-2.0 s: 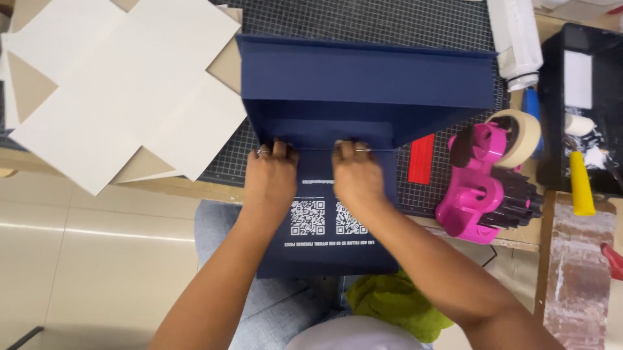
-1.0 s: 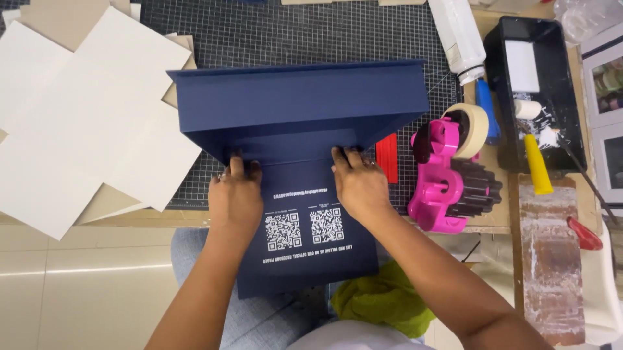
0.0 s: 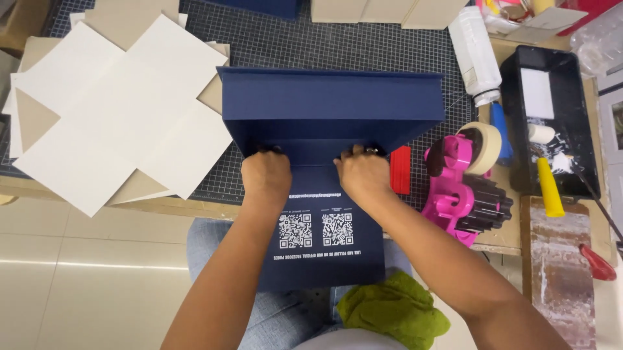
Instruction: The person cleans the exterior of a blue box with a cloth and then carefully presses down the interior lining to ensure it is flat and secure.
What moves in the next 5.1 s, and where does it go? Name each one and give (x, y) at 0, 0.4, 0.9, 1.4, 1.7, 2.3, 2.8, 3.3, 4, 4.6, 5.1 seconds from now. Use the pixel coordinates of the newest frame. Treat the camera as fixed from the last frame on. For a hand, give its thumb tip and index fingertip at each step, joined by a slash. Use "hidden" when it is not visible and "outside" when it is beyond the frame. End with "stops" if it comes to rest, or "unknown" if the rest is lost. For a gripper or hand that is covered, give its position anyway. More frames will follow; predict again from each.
left hand: (271, 169)/(274, 176) (273, 162)/(278, 169) (281, 151)/(282, 140) (281, 153)/(287, 141) (282, 152)/(288, 142) (285, 152)/(289, 143) (284, 152)/(289, 145) (288, 158)/(288, 143) stops
right hand: (337, 161)/(348, 157) (331, 157)/(344, 139) stops

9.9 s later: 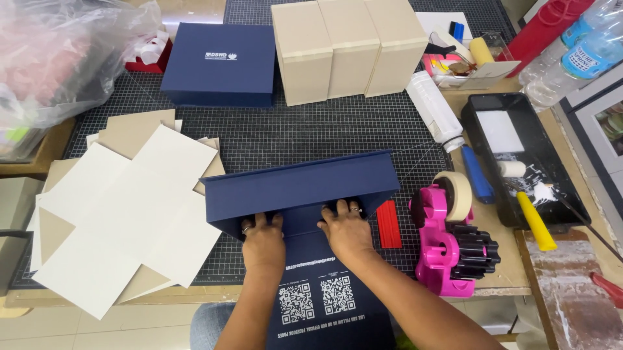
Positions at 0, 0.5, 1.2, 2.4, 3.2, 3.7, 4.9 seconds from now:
left hand: (281, 237)/(277, 219) (280, 237)/(276, 220) (279, 237)/(276, 221) (275, 242)/(273, 234) (301, 252)/(302, 235) (297, 250)/(298, 246) (293, 250)/(293, 247)
right hand: (320, 225)/(325, 211) (320, 225)/(325, 211) (320, 227)/(325, 212) (337, 239)/(333, 231) (336, 240)/(331, 231) (331, 241)/(330, 232) (321, 246)/(316, 239)

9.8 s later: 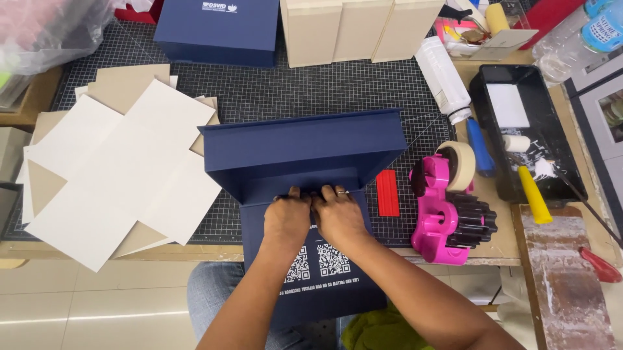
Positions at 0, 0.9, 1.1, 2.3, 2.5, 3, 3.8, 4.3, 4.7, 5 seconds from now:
left hand: (294, 209)/(295, 213) (297, 211)/(299, 218) (297, 217)/(300, 219) (268, 214)/(271, 211) (268, 212)/(268, 209) (265, 214)/(269, 206) (262, 213)/(269, 206) (265, 212)/(266, 212) (259, 212)/(264, 222) (258, 210)/(264, 222)
right hand: (317, 210)/(317, 206) (320, 213)/(320, 208) (320, 214)/(318, 206) (280, 221)/(281, 211) (291, 218)/(288, 202) (331, 208)/(331, 194) stops

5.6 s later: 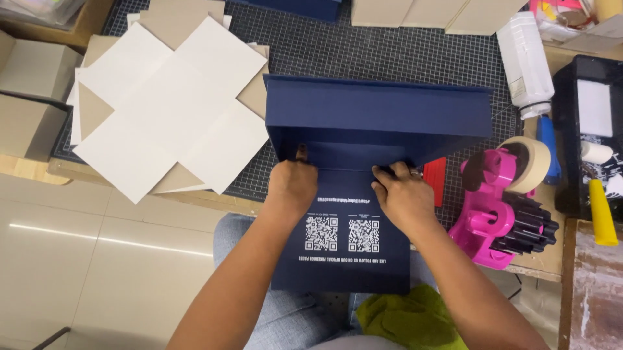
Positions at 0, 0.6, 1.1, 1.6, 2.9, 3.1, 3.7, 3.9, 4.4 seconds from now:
right hand: (377, 186)/(374, 171) (374, 187)/(372, 171) (373, 189)/(372, 172) (371, 186)/(375, 171) (371, 176)/(377, 164) stops

